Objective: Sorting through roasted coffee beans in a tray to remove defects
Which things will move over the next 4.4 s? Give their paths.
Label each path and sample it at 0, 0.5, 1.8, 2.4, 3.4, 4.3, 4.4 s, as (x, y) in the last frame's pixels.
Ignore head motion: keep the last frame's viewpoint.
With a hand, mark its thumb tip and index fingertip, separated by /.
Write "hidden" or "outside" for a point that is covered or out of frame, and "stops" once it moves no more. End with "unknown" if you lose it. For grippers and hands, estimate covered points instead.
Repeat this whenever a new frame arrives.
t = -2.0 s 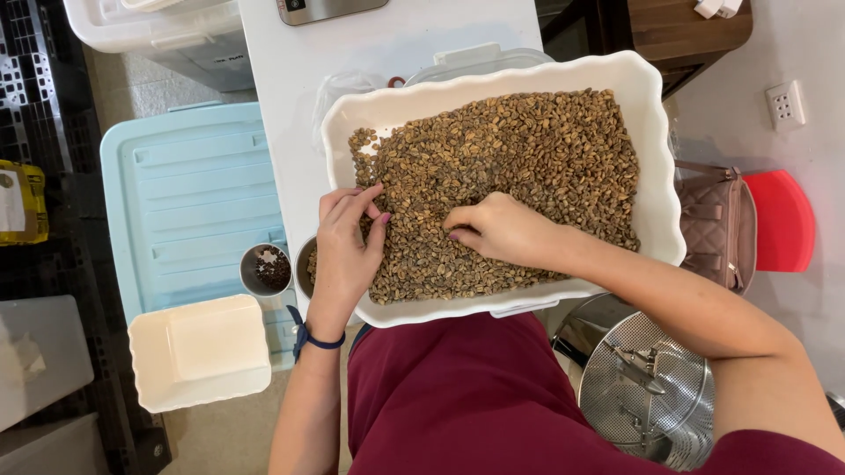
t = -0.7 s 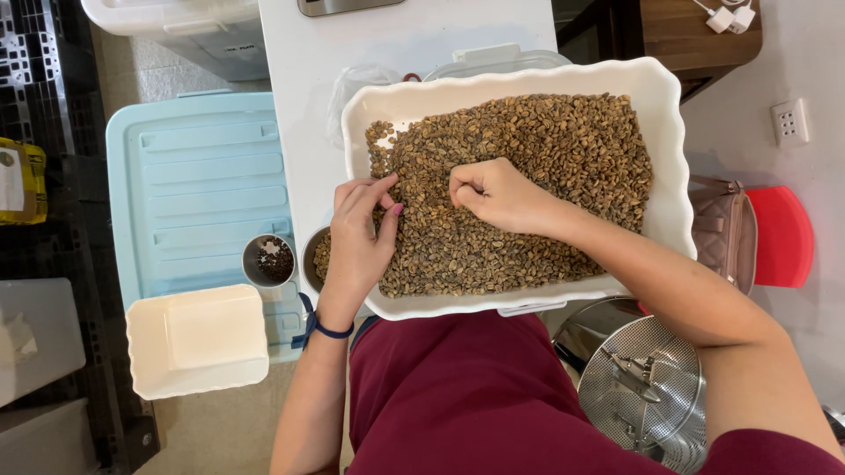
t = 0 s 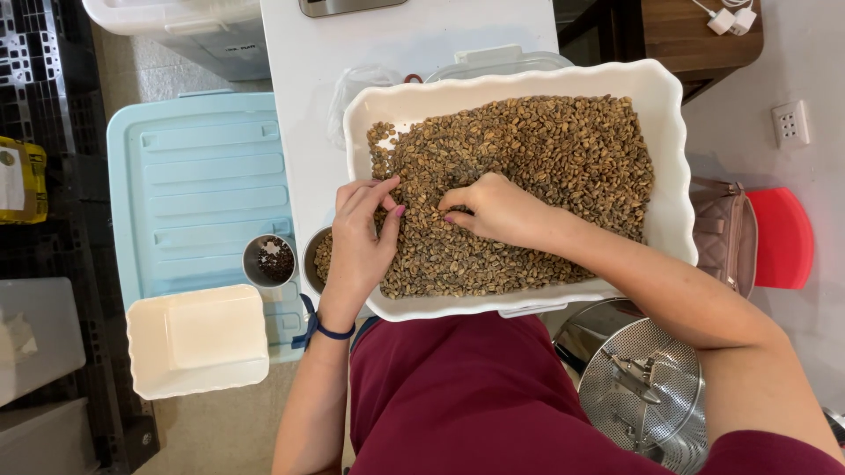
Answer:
right hand: (454, 213)/(439, 215) (457, 206)/(448, 216) (443, 231)/(426, 224) (495, 190)/(480, 183) (455, 160)/(452, 162) (497, 186)/(490, 205) (498, 186)/(491, 205)

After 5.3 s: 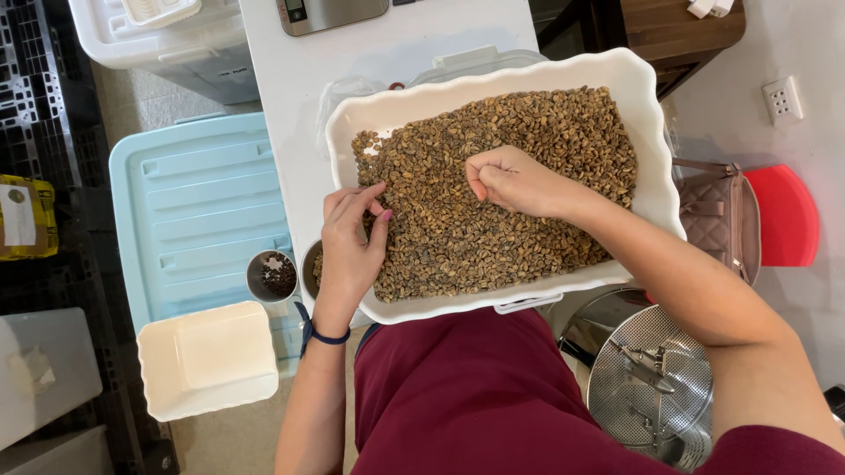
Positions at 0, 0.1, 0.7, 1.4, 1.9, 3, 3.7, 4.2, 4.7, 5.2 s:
right hand: (488, 180)/(481, 201) (490, 179)/(480, 200) (494, 179)/(482, 201) (510, 160)/(494, 165) (511, 176)/(497, 177) (502, 188)/(481, 192) (492, 200)/(482, 205) (521, 145)/(526, 154) (536, 144)/(524, 161) (533, 186)/(519, 189)

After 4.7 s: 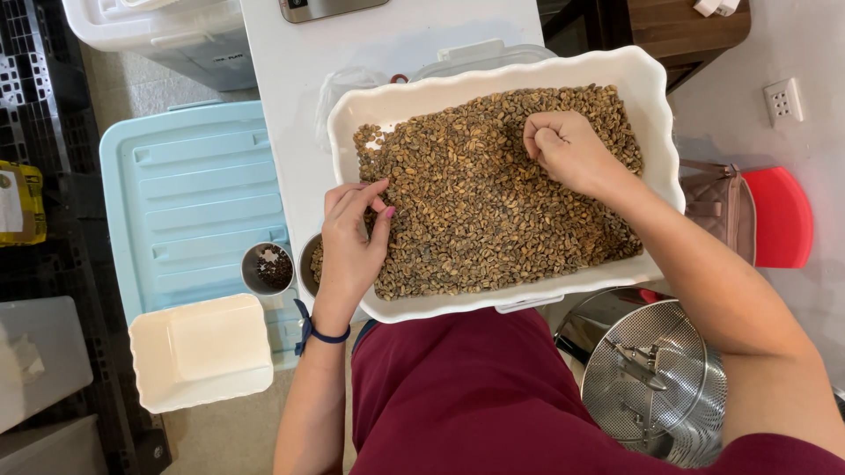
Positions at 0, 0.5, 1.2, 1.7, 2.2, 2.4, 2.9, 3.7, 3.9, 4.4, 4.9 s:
right hand: (542, 142)/(529, 160) (538, 186)/(523, 187) (539, 169)/(530, 168) (560, 172)/(553, 194) (540, 199)/(525, 195) (539, 199)/(528, 195) (547, 199)/(539, 195) (533, 176)/(532, 194) (553, 166)/(554, 181) (566, 128)/(544, 130) (461, 196)/(449, 186)

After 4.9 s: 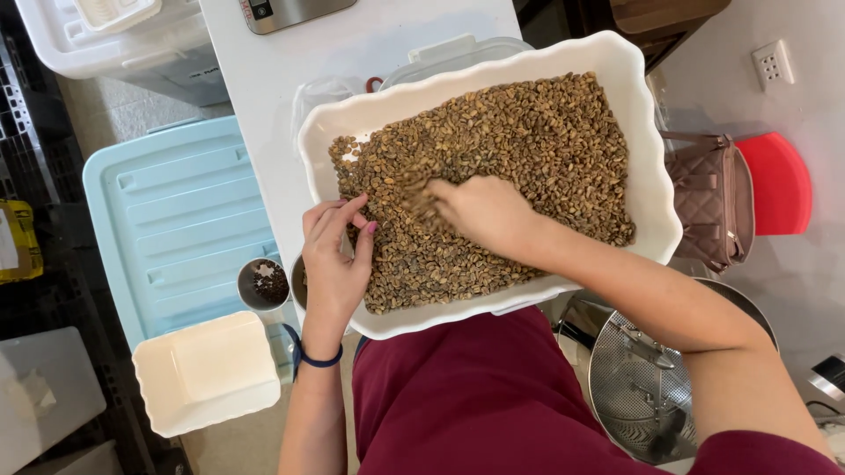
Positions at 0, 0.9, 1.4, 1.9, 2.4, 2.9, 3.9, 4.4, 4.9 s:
right hand: (443, 203)/(431, 194) (518, 133)/(509, 133) (494, 144)/(483, 138) (493, 145)/(487, 144) (492, 155)/(475, 171) (453, 177)/(444, 171) (475, 155)/(487, 174) (456, 195)/(440, 194) (449, 197)/(436, 194)

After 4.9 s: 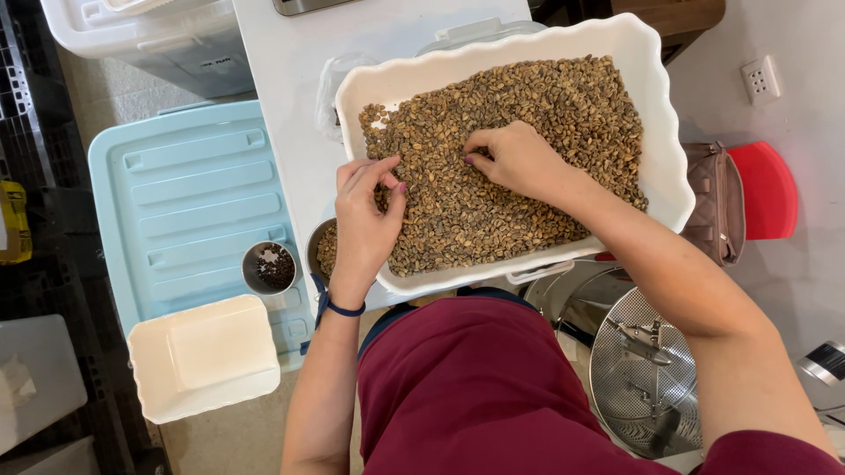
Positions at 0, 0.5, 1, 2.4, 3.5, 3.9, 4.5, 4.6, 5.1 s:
small clear plastic bag: (334, 82) (334, 82) (334, 82) (334, 82) (299, 114) (280, 124) (299, 143) (304, 144) (328, 158)
left hand: (399, 186)/(400, 161) (399, 186)/(399, 162) (398, 185)/(400, 164) (321, 167)/(335, 157) (296, 125)/(293, 82) (273, 139)/(216, 56) (293, 158)/(253, 88) (301, 158)/(260, 92) (319, 179)/(315, 135)
right hand: (474, 163)/(462, 161) (477, 149)/(470, 151) (502, 144)/(497, 144) (369, 260)/(398, 298) (271, 52)/(295, 80) (255, 76)/(258, 94) (363, 123)/(362, 130) (383, 146)/(383, 148) (380, 161)/(384, 159)

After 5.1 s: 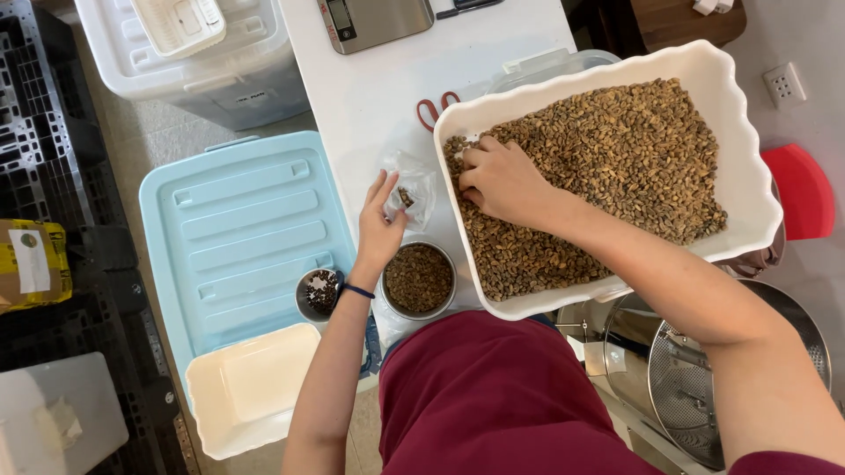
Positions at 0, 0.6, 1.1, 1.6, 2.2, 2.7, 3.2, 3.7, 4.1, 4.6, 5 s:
small clear plastic bag: (407, 193) (404, 191) (410, 195) (410, 193) (379, 164) (400, 189) (432, 185) stops
left hand: (398, 213)/(394, 171) (398, 207)/(382, 151) (401, 208)/(387, 149) (402, 209)/(388, 139) (378, 187)/(361, 123) (392, 213)/(379, 168) (451, 229)/(421, 188) (500, 245)/(488, 204) (499, 243)/(490, 201) (495, 244)/(490, 202) (492, 245)/(489, 202)
right hand: (464, 194)/(467, 192) (470, 185)/(466, 173) (479, 170)/(483, 171) (441, 189)/(436, 177) (402, 186)/(395, 179) (601, 152)/(591, 147) (580, 160)/(582, 161) (614, 142)/(595, 144) (565, 171)/(549, 168) (558, 169)/(548, 170) (567, 171)/(553, 172)

